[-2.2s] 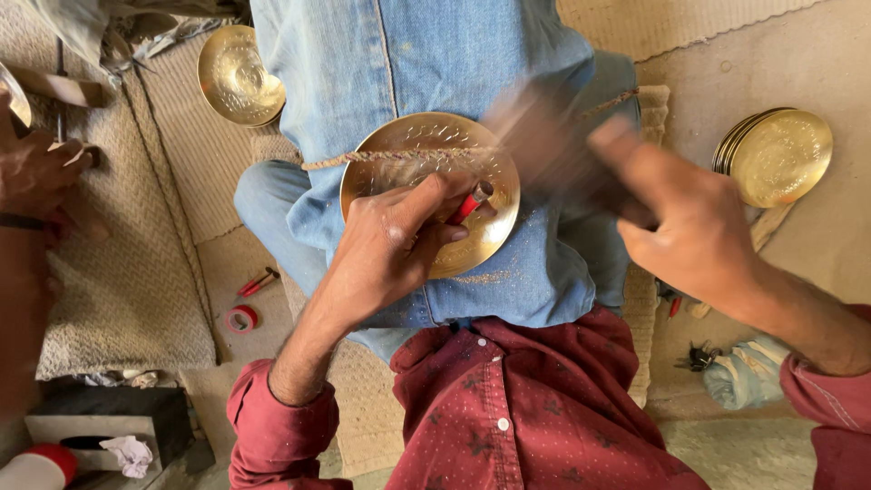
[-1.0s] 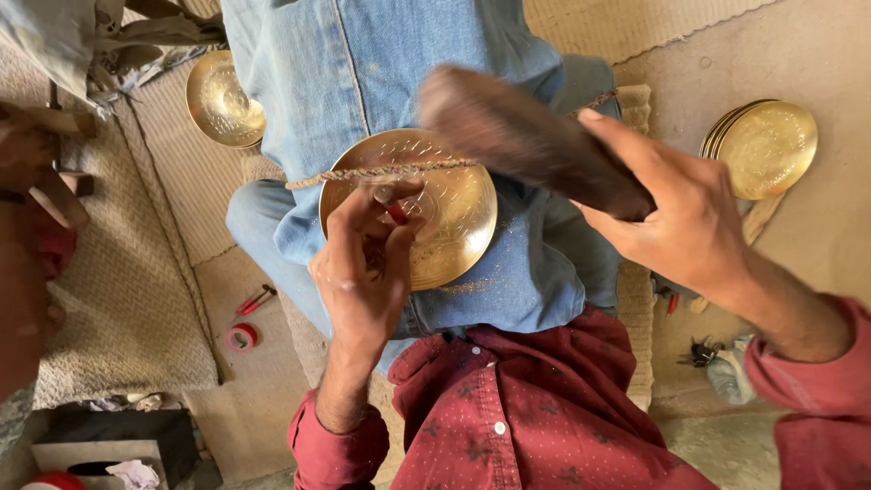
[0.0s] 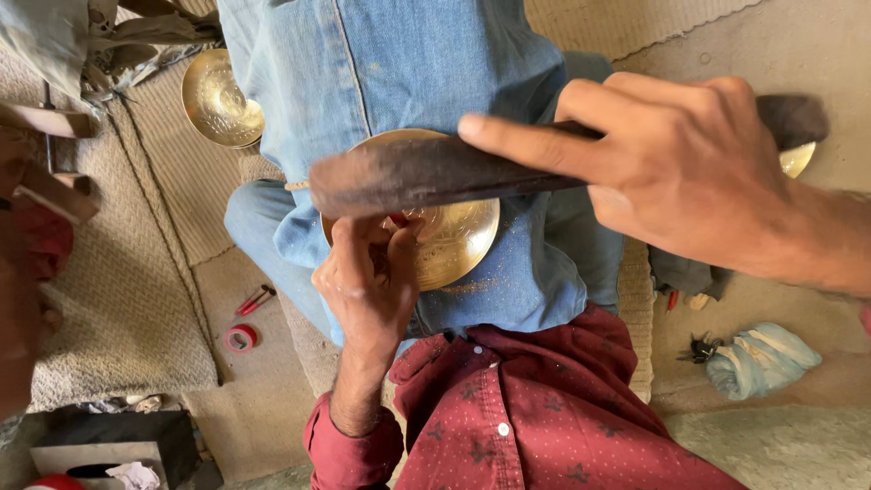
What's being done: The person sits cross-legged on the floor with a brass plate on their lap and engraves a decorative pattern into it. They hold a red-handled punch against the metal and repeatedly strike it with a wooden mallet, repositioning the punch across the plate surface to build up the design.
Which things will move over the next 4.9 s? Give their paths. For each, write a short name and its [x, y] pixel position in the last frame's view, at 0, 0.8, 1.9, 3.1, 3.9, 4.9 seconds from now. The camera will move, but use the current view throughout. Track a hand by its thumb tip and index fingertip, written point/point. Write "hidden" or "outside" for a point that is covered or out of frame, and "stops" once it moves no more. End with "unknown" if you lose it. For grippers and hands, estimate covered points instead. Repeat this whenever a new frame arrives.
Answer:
dark wooden mallet: [524, 159] [519, 157] [531, 150] [533, 173] [539, 155] [548, 164]
red-handled metal punch: [399, 220] [401, 217] [416, 213] [427, 213] [425, 206] [446, 207]
left hand: [401, 222]/[381, 216] [405, 223]/[383, 203] [423, 224]/[404, 189] [425, 230]/[416, 204] [424, 224]/[416, 188] [437, 227]/[443, 185]
right hand: [611, 144]/[484, 125] [606, 160]/[500, 112] [624, 158]/[544, 113] [585, 182]/[543, 130] [603, 187]/[574, 111] [591, 220]/[588, 152]

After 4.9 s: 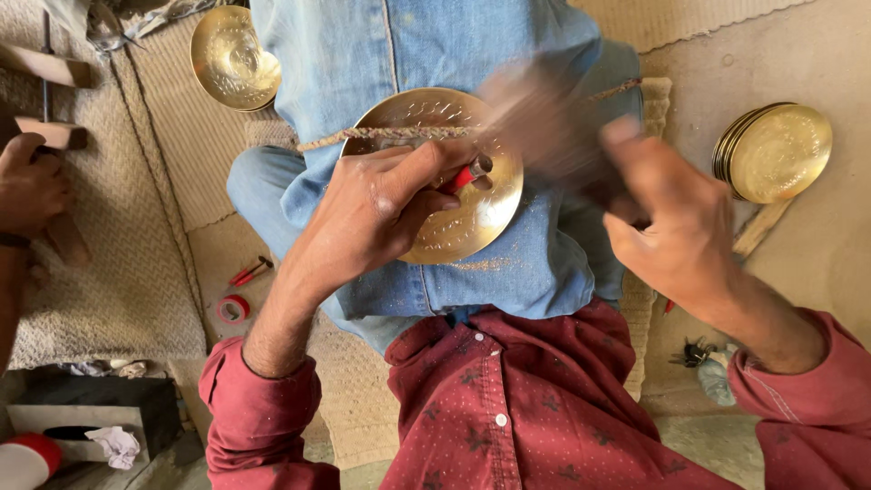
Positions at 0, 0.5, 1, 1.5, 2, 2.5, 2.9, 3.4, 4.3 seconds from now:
dark wooden mallet: [572, 143] [616, 120] [573, 162] [593, 126] [584, 110] [576, 121] [573, 116] [558, 99] [570, 102]
red-handled metal punch: [464, 177] [466, 176] [462, 179] [401, 150] [436, 152] [435, 160] [437, 155] [439, 155] [439, 143]
left hand: [452, 198]/[463, 152] [442, 202]/[453, 162] [450, 198]/[447, 173] [421, 165]/[386, 131] [441, 170]/[426, 125] [438, 170]/[428, 140] [438, 169]/[430, 135] [439, 168]/[432, 139] [440, 157]/[428, 128]
right hand: [608, 207]/[617, 129] [618, 201]/[643, 98] [645, 182]/[621, 123] [621, 175]/[660, 103] [654, 137]/[656, 65] [656, 130]/[585, 73] [663, 123]/[596, 54] [656, 135]/[604, 41] [689, 138]/[618, 68]

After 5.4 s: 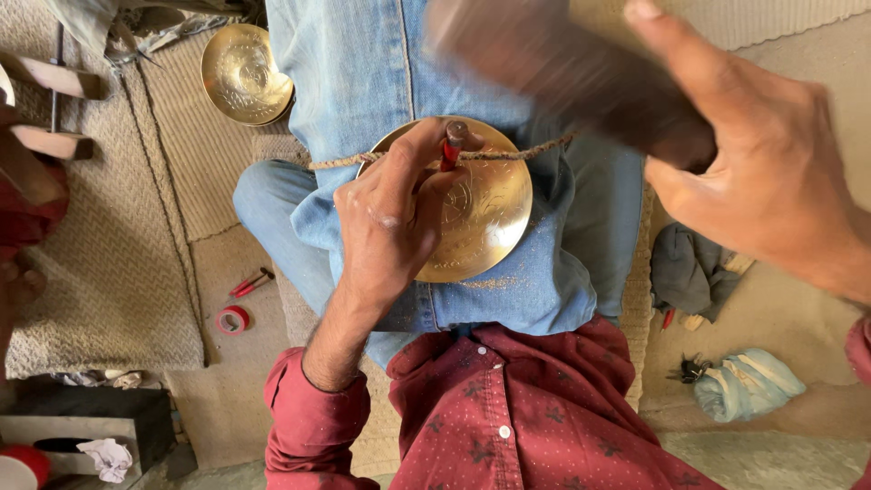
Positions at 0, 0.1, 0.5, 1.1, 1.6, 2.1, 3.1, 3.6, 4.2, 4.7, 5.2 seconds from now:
dark wooden mallet: [578, 79] [564, 118] [580, 108] [587, 98] [585, 84] [569, 151] [575, 129] [603, 109] [608, 108] [597, 121] [652, 156]
red-handled metal punch: [450, 152] [449, 161] [431, 176] [469, 193] [469, 191] [470, 195] [475, 190] [486, 190] [488, 189] [481, 187] [466, 187]
left hand: [447, 173]/[443, 126] [445, 174]/[441, 135] [451, 195]/[421, 157] [475, 210]/[462, 175] [472, 209]/[462, 174] [470, 210]/[466, 176] [478, 206]/[470, 164] [483, 210]/[482, 170] [478, 211]/[486, 172] [477, 204]/[479, 169] [472, 205]/[463, 163]
right hand: [660, 139]/[626, 26] [676, 153]/[600, 63] [654, 153]/[636, 61] [655, 148]/[654, 58] [641, 177]/[640, 37] [647, 161]/[575, 94] [653, 159]/[630, 93] [636, 187]/[668, 82] [654, 185]/[675, 79] [655, 172]/[664, 78] [610, 199]/[660, 138]

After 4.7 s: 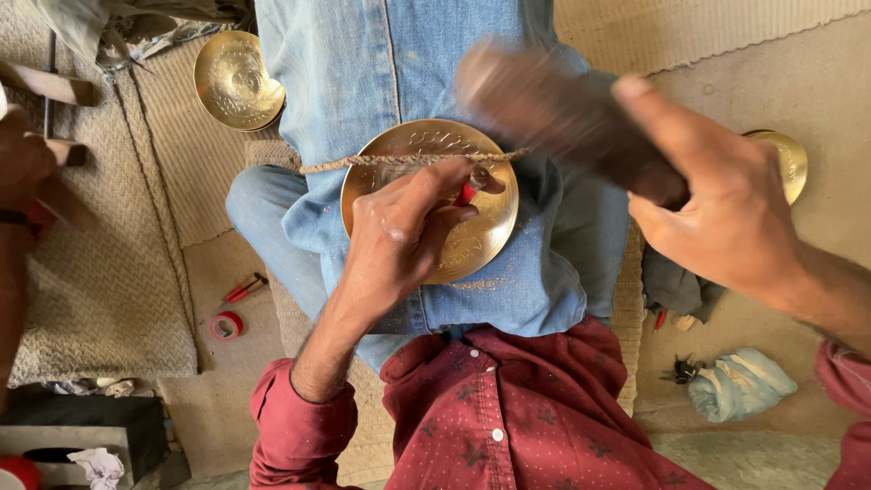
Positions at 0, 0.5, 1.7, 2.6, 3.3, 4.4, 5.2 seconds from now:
dark wooden mallet: [578, 125] [634, 159] [819, 119] [608, 80] [573, 124] [634, 74] [559, 111]
left hand: [465, 207]/[466, 173] [460, 208]/[450, 167] [495, 215]/[480, 159] [490, 215]/[469, 160] stops
right hand: [637, 174]/[640, 84] [595, 202]/[641, 142] [709, 168]/[749, 109] [655, 167]/[614, 44] [678, 166]/[609, 79] [666, 149]/[626, 10] [661, 156]/[601, 28]

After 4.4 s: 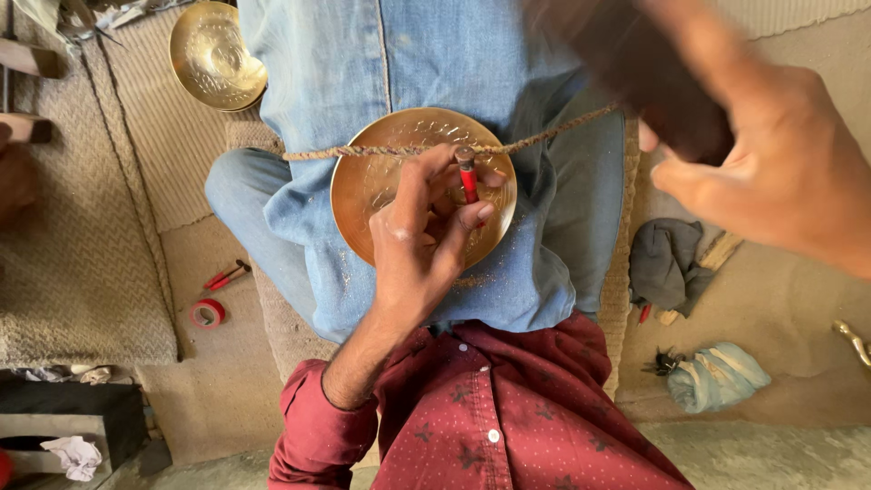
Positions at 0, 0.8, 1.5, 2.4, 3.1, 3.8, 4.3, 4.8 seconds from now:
dark wooden mallet: [640, 68] [560, 104] [573, 79] [559, 105] [651, 73] [590, 66] [718, 61] [651, 71]
right hand: [667, 147]/outside [662, 155]/[610, 17] [677, 141]/[631, 32] [673, 154]/[591, 41] [661, 156]/[617, 14] [695, 132]/[669, 27] [671, 151]/[646, 16] [682, 142]/outside

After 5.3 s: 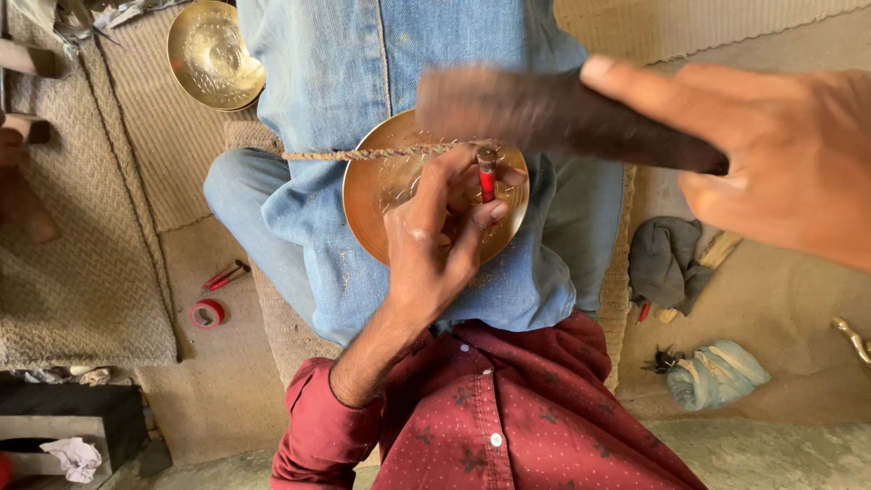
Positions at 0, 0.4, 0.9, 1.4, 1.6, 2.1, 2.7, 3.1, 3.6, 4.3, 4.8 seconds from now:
dark wooden mallet: [578, 120] [564, 134] [598, 80] [619, 83] [554, 118] [540, 128] [542, 122] [552, 81] [500, 137] [508, 128] [672, 143]
red-handled metal punch: [487, 180] [482, 185] [454, 201] [450, 199] [451, 196] [453, 196] [419, 218] [423, 215] [421, 215] [423, 213] [390, 183]
left hand: [500, 201]/[481, 147] [492, 209]/[469, 171] [462, 224]/[442, 172] [460, 225]/[437, 169] [462, 223]/[439, 170] [459, 219]/[439, 171] [442, 228]/[398, 192] [442, 233]/[398, 190] [439, 230]/[396, 191] [439, 229]/[400, 187] [416, 199]/[368, 172]
right hand: [696, 163]/[599, 69] [670, 176]/[603, 78] [651, 155]/[696, 33] [642, 172]/[636, 21] [644, 189]/[583, 69] [634, 202]/[567, 98] [634, 180]/[566, 81] [624, 171]/[547, 82] [635, 180]/[511, 82] [626, 160]/[514, 65] [566, 181]/[623, 140]

